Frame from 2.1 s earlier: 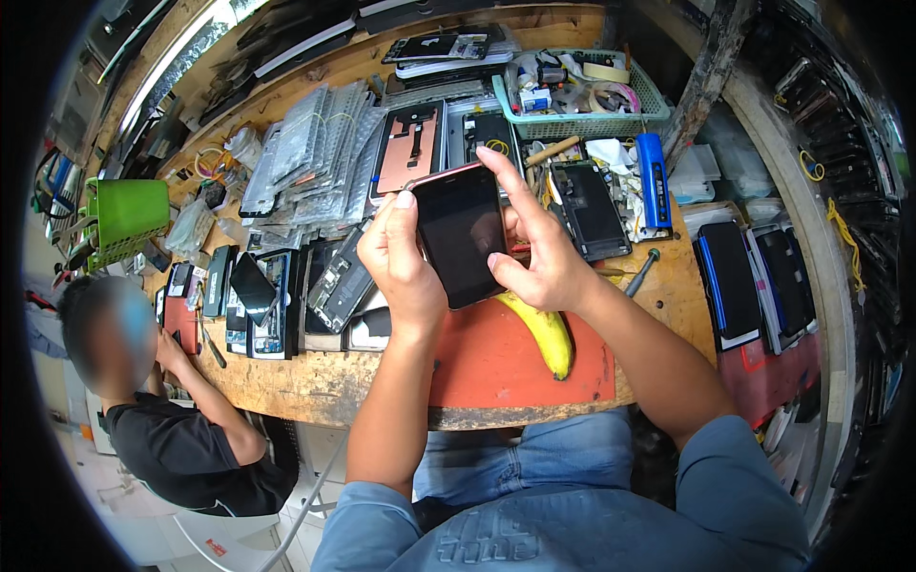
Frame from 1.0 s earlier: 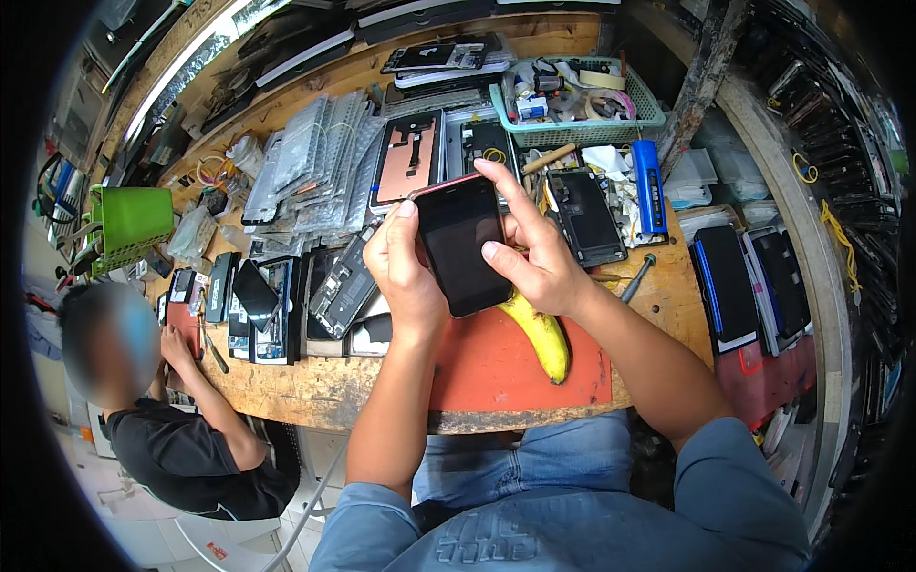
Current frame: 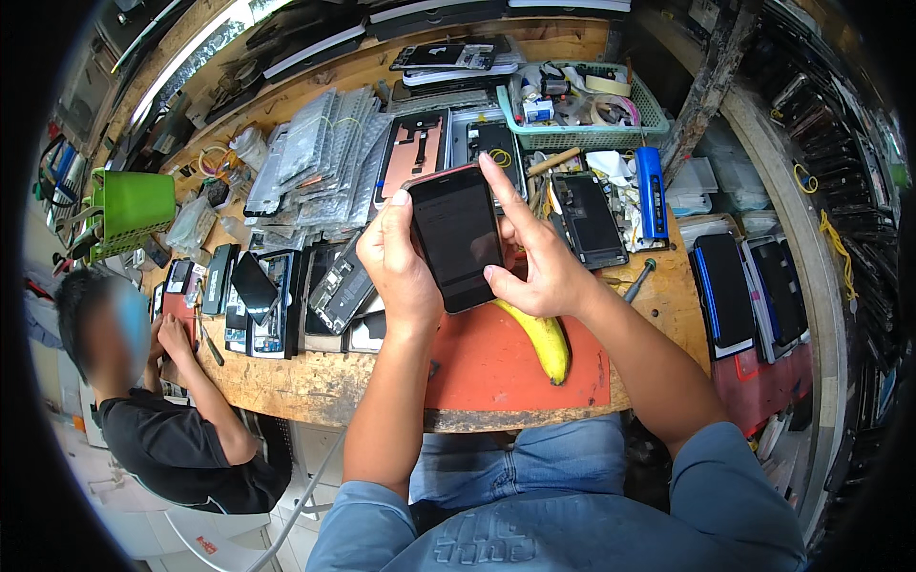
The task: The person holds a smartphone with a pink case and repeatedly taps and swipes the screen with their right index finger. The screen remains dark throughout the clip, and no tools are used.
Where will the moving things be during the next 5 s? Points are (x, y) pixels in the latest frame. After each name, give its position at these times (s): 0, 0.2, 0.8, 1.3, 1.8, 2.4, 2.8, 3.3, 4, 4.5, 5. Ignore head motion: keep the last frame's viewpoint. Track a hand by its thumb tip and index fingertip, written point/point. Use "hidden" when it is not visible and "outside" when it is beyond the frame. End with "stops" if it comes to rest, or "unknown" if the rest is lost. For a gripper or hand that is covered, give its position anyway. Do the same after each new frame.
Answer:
left hand: (395, 197)/(431, 197) (391, 196)/(429, 194) (394, 196)/(429, 197) (394, 197)/(428, 194) (397, 197)/(431, 198) (396, 193)/(432, 201) (398, 195)/(435, 197) (393, 196)/(429, 197) (401, 194)/(431, 219) (398, 198)/(430, 208) (401, 198)/(430, 211)
right hand: (494, 275)/(489, 159) (495, 278)/(486, 160) (491, 281)/(487, 161) (492, 285)/(488, 161) (497, 284)/(486, 162) (485, 287)/(491, 159) (479, 294)/(490, 160) (490, 287)/(483, 164) (503, 269)/(498, 160) (505, 271)/(498, 157) (506, 277)/(495, 162)

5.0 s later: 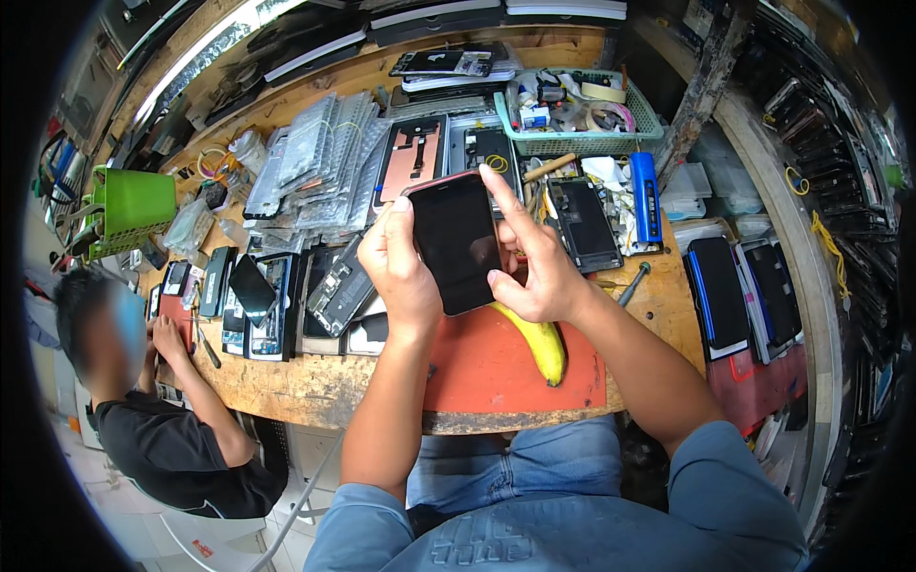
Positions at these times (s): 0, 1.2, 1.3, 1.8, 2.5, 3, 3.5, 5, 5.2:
left hand: (398, 202)/(427, 215) (398, 203)/(429, 220) (402, 202)/(429, 225) (393, 204)/(419, 232) (399, 201)/(429, 213) (400, 200)/(431, 211) (399, 202)/(429, 210) (405, 202)/(425, 235) (403, 206)/(424, 238)
right hand: (502, 280)/(491, 166) (496, 285)/(489, 166) (500, 283)/(486, 166) (485, 261)/(474, 171) (495, 277)/(483, 160) (487, 255)/(483, 162) (491, 273)/(480, 165) (494, 260)/(481, 170) (493, 251)/(480, 170)

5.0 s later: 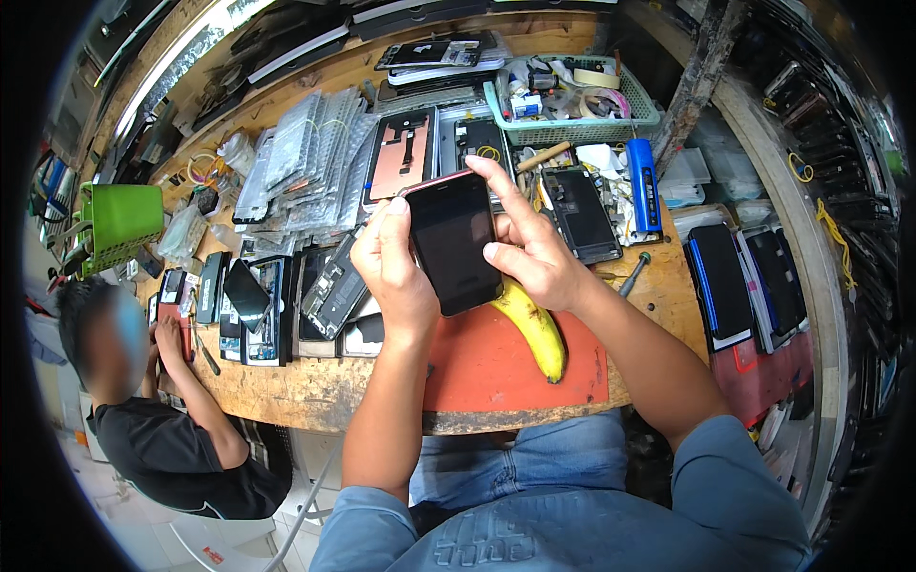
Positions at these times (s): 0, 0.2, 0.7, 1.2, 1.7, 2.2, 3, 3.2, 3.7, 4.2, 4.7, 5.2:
left hand: (395, 198)/(417, 232) (393, 203)/(416, 235) (391, 199)/(418, 228) (391, 199)/(419, 223) (392, 200)/(421, 214) (394, 203)/(421, 218) (398, 198)/(423, 225) (394, 202)/(420, 227) stops

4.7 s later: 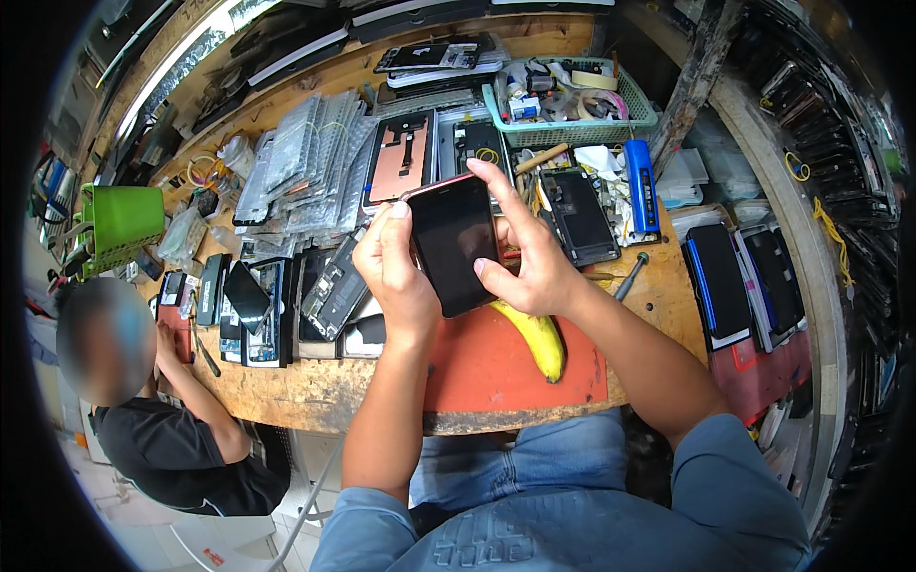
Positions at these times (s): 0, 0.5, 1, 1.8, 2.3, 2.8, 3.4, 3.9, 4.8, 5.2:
left hand: (397, 204)/(417, 235) (398, 205)/(419, 234) (396, 202)/(420, 233) (393, 203)/(415, 234) (397, 202)/(418, 231) (382, 198)/(417, 198) (383, 202)/(417, 200) (382, 202)/(418, 201) (377, 202)/(406, 205) (383, 198)/(409, 208)
right hand: (485, 269)/(477, 161) (485, 271)/(476, 162) (485, 267)/(478, 156) (486, 269)/(480, 158) (462, 278)/(483, 154) (480, 281)/(478, 159) (477, 283)/(476, 160) (463, 283)/(481, 155) (495, 290)/(469, 164) (492, 288)/(469, 162)

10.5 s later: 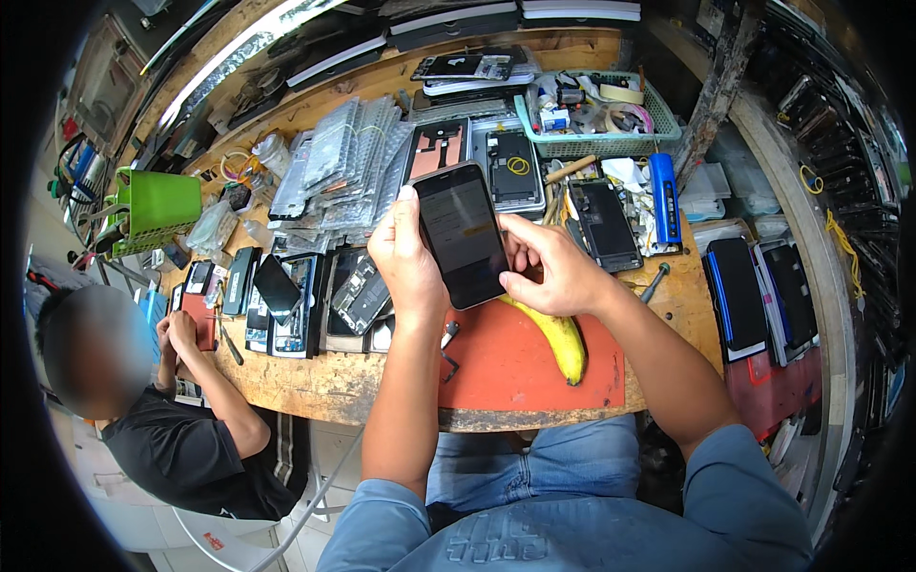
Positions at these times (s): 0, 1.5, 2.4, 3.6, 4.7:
smartphone with pink case: (462, 236) (490, 244) (454, 237) (458, 229) (453, 226)
left hand: (399, 188)/(431, 195) (437, 197)/(465, 203) (393, 189)/(424, 205) (396, 183)/(426, 199) (383, 186)/(417, 185)
right hand: (504, 282)/(492, 232) (498, 258)/(503, 200) (506, 296)/(487, 237) (503, 292)/(491, 229) (501, 241)/(489, 250)

